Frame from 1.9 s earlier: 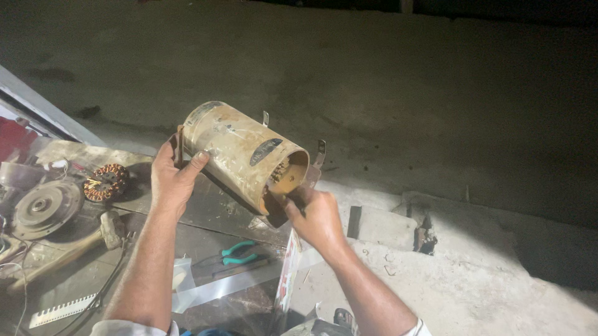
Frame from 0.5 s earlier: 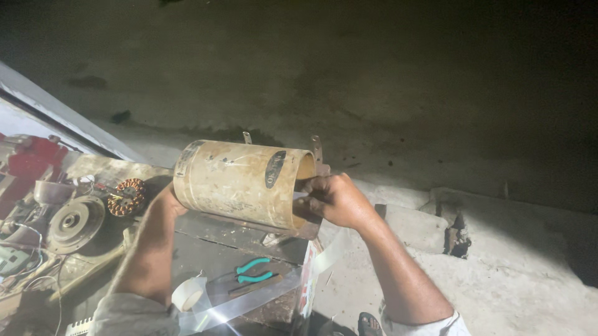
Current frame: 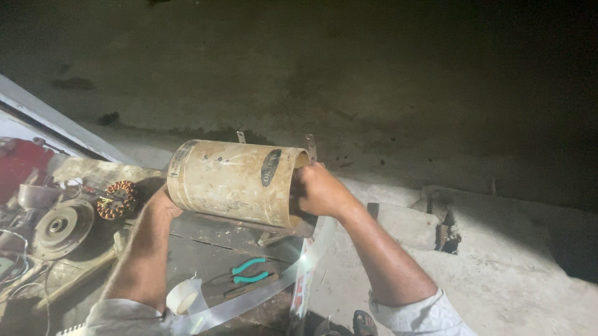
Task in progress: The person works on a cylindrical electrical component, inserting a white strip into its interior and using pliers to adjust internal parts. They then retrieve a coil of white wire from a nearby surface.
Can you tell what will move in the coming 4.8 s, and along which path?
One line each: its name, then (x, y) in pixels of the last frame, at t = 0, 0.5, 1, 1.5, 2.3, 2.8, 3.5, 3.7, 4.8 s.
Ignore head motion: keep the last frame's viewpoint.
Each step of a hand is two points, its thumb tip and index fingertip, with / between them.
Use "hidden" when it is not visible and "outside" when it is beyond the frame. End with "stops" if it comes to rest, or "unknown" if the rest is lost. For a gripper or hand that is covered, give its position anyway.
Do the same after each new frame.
long coiled translucent white strip: (262, 293) (262, 292) (262, 289) (264, 288) (265, 284) (273, 282) (294, 320) (276, 307) outside
thin rusty metal blade: hidden hidden hidden hidden hidden hidden (215, 260) (220, 283) outside
left hand: (198, 174)/(209, 175) (200, 178)/(208, 173) (203, 186)/(205, 170) (203, 187)/(207, 173) (209, 186)/(213, 175) (183, 176)/(182, 174) (223, 277)/(229, 266) (234, 300)/(235, 286) outside
right hand: (300, 197)/(285, 187) (297, 195)/(289, 184) (298, 200)/(294, 190) (299, 200)/(294, 183) (292, 199)/(290, 188) (310, 189)/(314, 171) (331, 262)/(324, 254) (302, 307)/(294, 294) outside

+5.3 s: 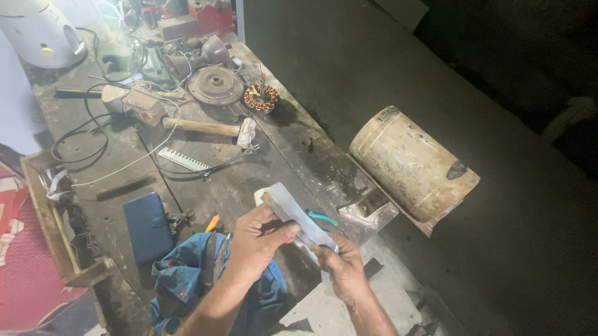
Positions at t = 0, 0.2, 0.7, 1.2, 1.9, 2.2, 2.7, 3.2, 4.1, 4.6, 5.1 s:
long coiled translucent white strip: (299, 219) (305, 219) (299, 211) (269, 183) (225, 206) (212, 217) (215, 235) (191, 241) (180, 246) (182, 245) (215, 234)
large brass-handled scissors: (206, 275) (206, 275) (206, 275) (206, 276) (206, 277) (205, 291) (235, 284) (216, 319) (142, 317) (145, 311) (160, 305)
thin rusty metal blade: (276, 209) (278, 205) (262, 196) (210, 169) (124, 216) (108, 252) (98, 287) (75, 281) (67, 274) (72, 274) (76, 272)
left hand: (296, 228)/(295, 214) (298, 225)/(298, 216) (284, 211)/(283, 202) (236, 176)/(232, 173) (136, 211)/(139, 208) (124, 243)/(122, 239) (116, 276)/(111, 275) (90, 274)/(93, 269) (83, 268)/(83, 267) (87, 269)/(86, 267) (92, 268)/(93, 266)
right hand: (317, 250)/(313, 241) (317, 246)/(317, 245) (315, 233)/(308, 215) (285, 197)/(287, 172) outside/(192, 331) outside/(199, 325) (252, 322)/(248, 302) outside outside outside outside

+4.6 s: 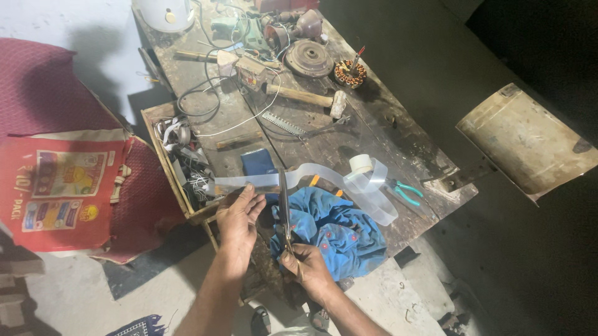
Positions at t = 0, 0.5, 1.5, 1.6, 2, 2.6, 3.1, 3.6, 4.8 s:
long coiled translucent white strip: (336, 180) (366, 177) stops
large brass-handled scissors: (286, 231) (294, 231) (435, 109) (440, 36) (381, 146) (333, 236) (323, 241) (307, 239) (307, 239)
blue cloth: (329, 234) (329, 234) (361, 165) (355, 104) (277, 19) (288, 50) stops
thin rusty metal blade: (237, 189) (239, 189) (240, 218) (240, 221) (243, 220) (259, 177) (277, 197) (281, 198) (290, 137)
short translucent white strip: hidden (246, 181) (255, 232) (259, 235) (265, 237) (273, 194) (281, 214) (292, 215) (344, 240)
left hand: (249, 188)/(247, 187) (251, 188)/(249, 188) (247, 229)/(250, 227) (251, 232)/(256, 230) (260, 236)/(262, 234) (272, 187)/(269, 190) (279, 206)/(276, 205) (292, 211)/(293, 206) (295, 162)/(285, 148)
right hand: (283, 256)/(283, 265) (287, 255)/(290, 263) (391, 154)/(404, 139) (394, 94)/(406, 78) outside (350, 266)/(359, 254) (351, 250)/(342, 235) (293, 222)/(289, 213) (345, 240)/(346, 233)

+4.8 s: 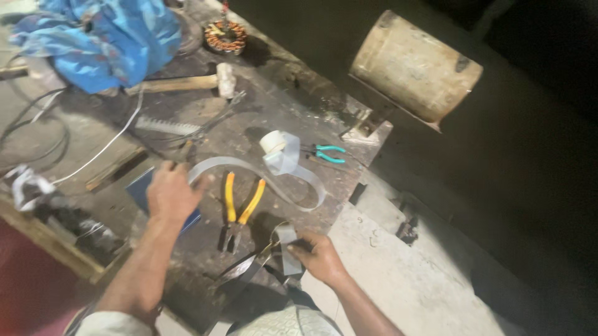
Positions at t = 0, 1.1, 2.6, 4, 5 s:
long coiled translucent white strip: (285, 166) (289, 180) (277, 171) (273, 170) (272, 170)
large brass-handled scissors: (259, 259) (259, 259) hidden (259, 265) (289, 266)
yellow-handled pliers: (237, 213) (252, 212) (280, 172) stops
short translucent white strip: (289, 249) (242, 242) (256, 236) (244, 247) (230, 230)
left hand: (205, 179)/(187, 167) (197, 213)/(197, 222) (246, 218)/(256, 218) (240, 219)/(246, 224) (229, 229)/(233, 237)
right hand: (290, 249)/(289, 240) (265, 238)/(252, 227) (265, 249)/(267, 248) (271, 271)/(271, 257) (310, 284)/(320, 283)

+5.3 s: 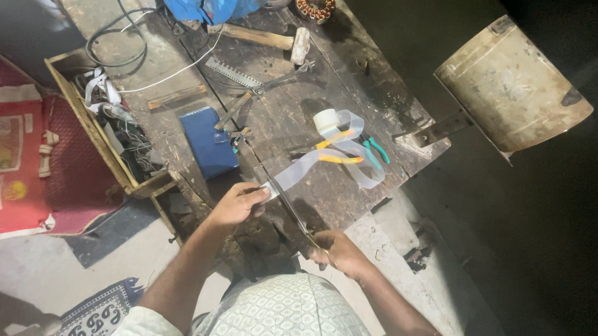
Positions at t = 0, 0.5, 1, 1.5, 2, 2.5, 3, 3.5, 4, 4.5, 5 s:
long coiled translucent white strip: (325, 151) (333, 167) (356, 152) (352, 148) (338, 154) (317, 153) (316, 152) (315, 153) (322, 159) (330, 164) (330, 164)
large brass-handled scissors: (301, 227) (291, 215) (294, 215) (309, 234) stops
short translucent white strip: (265, 194) (265, 193) (256, 188) (257, 196) (282, 171) (288, 174) (292, 182) (290, 183) (294, 195) stops
left hand: (267, 192)/(271, 198) (267, 191)/(270, 196) (257, 185)/(261, 190) (261, 175)/(266, 173) (277, 152)/(280, 147) (291, 161)/(293, 156) (291, 161)/(290, 158) (290, 159)/(287, 151) (294, 162)/(287, 136) (283, 157)/(283, 146) (281, 153)/(280, 142)
right hand: (306, 256)/(310, 253) (296, 249)/(303, 248) (302, 250)/(315, 241) (306, 185)/(315, 166) (300, 198)/(294, 191) (302, 205)/(295, 195) (300, 206)/(292, 199) (308, 204)/(294, 196) (294, 212)/(286, 206) (291, 224)/(287, 214) (290, 217)/(288, 216)

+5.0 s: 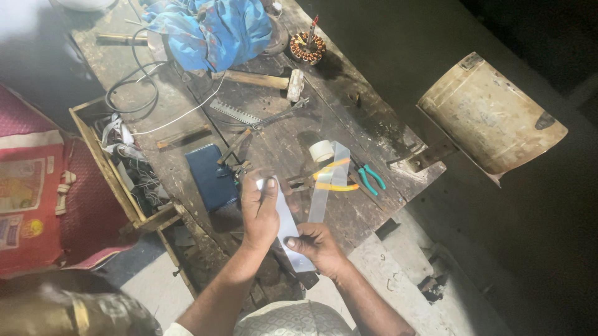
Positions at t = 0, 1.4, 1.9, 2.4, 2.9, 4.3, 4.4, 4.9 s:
long coiled translucent white strip: (321, 189) (316, 176) (309, 173) (314, 178) (317, 183) (312, 189) (314, 186) (325, 193)
large brass-handled scissors: (292, 251) (292, 251) (285, 244) (313, 260) (315, 259) (302, 249) stops
short translucent white strip: (287, 224) hidden (270, 211) (272, 216) (276, 215) (253, 235) (253, 235) (249, 218)
left hand: (274, 183)/(272, 173) (273, 220)/(272, 223) (272, 213)/(278, 212) (271, 215)/(278, 210) (275, 218)/(280, 222) (275, 224)/(281, 227) (274, 223)/(281, 225) (258, 211)/(264, 212)
right hand: (288, 243)/(286, 242) (295, 222)/(284, 206) (308, 271)/(307, 253) (326, 288)/(336, 277) (330, 291)/(325, 285) (313, 285)/(320, 281) (312, 284)/(321, 283) (310, 276)/(321, 266)

